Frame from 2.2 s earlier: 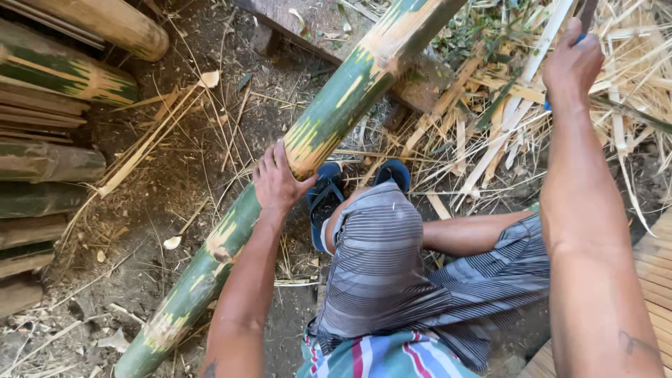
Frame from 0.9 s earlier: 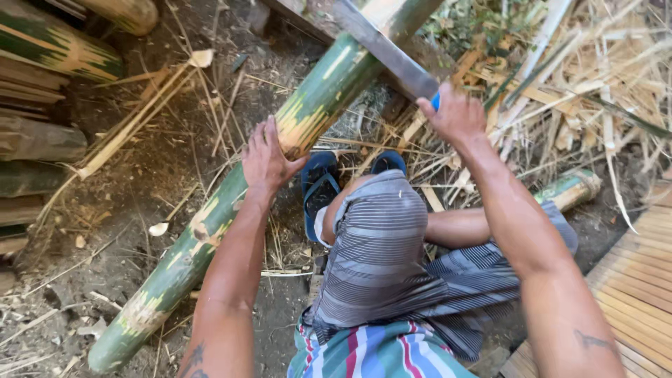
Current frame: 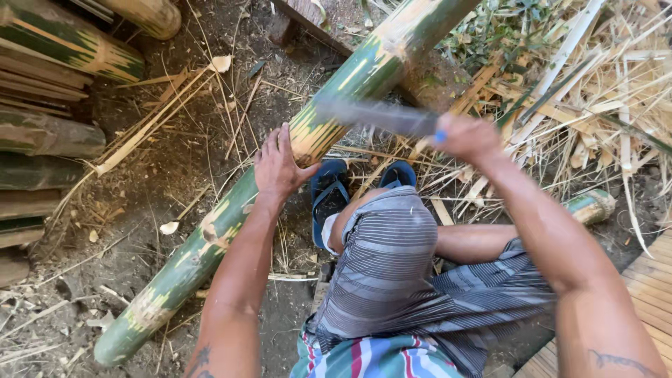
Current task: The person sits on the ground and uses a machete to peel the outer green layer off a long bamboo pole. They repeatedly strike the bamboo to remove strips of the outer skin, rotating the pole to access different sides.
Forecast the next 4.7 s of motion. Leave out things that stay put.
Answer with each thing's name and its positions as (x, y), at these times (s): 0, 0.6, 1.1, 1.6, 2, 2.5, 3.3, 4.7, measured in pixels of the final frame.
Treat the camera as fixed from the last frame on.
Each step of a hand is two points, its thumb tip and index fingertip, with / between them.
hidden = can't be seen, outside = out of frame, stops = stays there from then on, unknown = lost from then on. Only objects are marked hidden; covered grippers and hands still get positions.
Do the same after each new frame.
long green bamboo pole: (304, 149) (303, 145) (312, 164) (311, 160) (311, 159) (314, 160) (314, 162) (304, 153)
machete with blue handle: (397, 120) (587, 21) (443, 80) (411, 98) (401, 115) (373, 142) (386, 136) (383, 120)
left hand: (319, 169)/(283, 122) (317, 170)/(282, 123) (321, 186)/(302, 141) (326, 187)/(290, 142) (325, 186)/(289, 142) (325, 185)/(292, 144) (327, 182)/(294, 145) (320, 177)/(281, 132)
right hand: (436, 135)/(450, 135) (555, 42)/(556, 54) (440, 133)/(464, 127) (423, 143)/(441, 144) (416, 158)/(438, 158) (408, 168)/(418, 163) (421, 164)/(442, 161) (406, 151)/(430, 147)

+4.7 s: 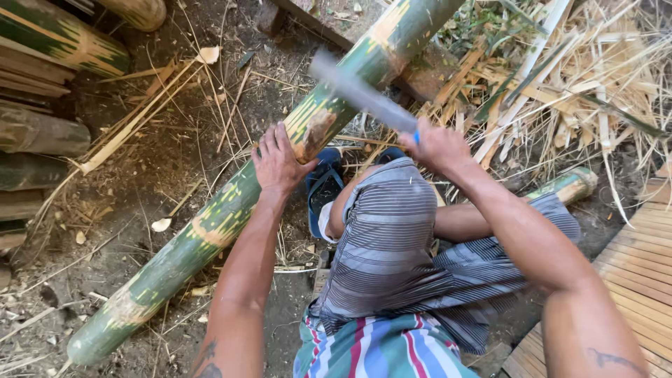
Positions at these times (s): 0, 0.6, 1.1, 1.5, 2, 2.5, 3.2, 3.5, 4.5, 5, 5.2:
long green bamboo pole: (300, 141) (297, 138) (296, 135) (299, 130) (297, 130) (295, 127) (304, 134) (310, 144) stops
machete with blue handle: (378, 105) (357, 130) (454, 44) (363, 127) (472, 36) (408, 66) (393, 45) (389, 28) (393, 78) (414, 66) (401, 78)
left hand: (317, 165)/(277, 121) (314, 160)/(275, 117) (311, 158)/(273, 114) (314, 156)/(274, 111) (313, 155)/(270, 111) (309, 151)/(271, 107) (313, 156)/(291, 113) (319, 154)/(305, 123) (328, 161)/(287, 124) stops
right hand: (402, 135)/(425, 131) (396, 136)/(419, 132) (457, 75)/(473, 86) (400, 139)/(424, 134) (469, 63)/(478, 82) (414, 114)/(437, 116) (372, 90)/(393, 92) (367, 85)/(393, 86) (422, 107)/(438, 108) (435, 99)/(456, 101) (430, 106)/(451, 108)

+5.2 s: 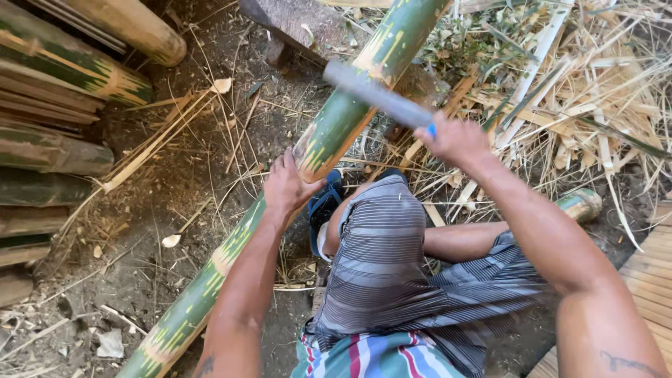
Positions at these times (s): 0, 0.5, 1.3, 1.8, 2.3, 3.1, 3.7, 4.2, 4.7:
long green bamboo pole: (309, 165) (307, 165) (311, 168) (308, 168) (296, 167) (296, 167) (299, 168) (296, 165) (289, 163)
machete with blue handle: (392, 104) (421, 84) (400, 105) (425, 77) (466, 67) (369, 126) (392, 94) (445, 66) (373, 91)
left hand: (325, 184)/(285, 148) (323, 184)/(285, 147) (324, 187)/(286, 151) (324, 187)/(286, 151) (314, 190)/(274, 143) (313, 184)/(272, 146) (317, 184)/(278, 151) (313, 184)/(273, 147) (307, 179)/(264, 142)
right hand: (420, 130)/(441, 132) (442, 112)/(461, 120) (425, 126)/(453, 127) (436, 112)/(454, 121) (461, 108)/(476, 115) (404, 128)/(422, 129) (416, 122)/(438, 121) (448, 97)/(461, 107) (398, 126)/(418, 130)

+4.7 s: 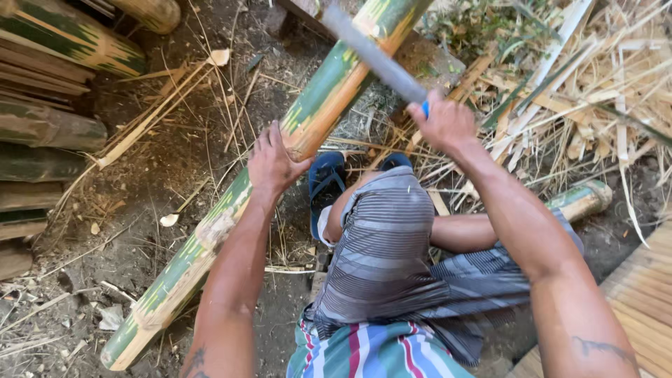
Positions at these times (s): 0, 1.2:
machete with blue handle: (387, 69) (386, 92)

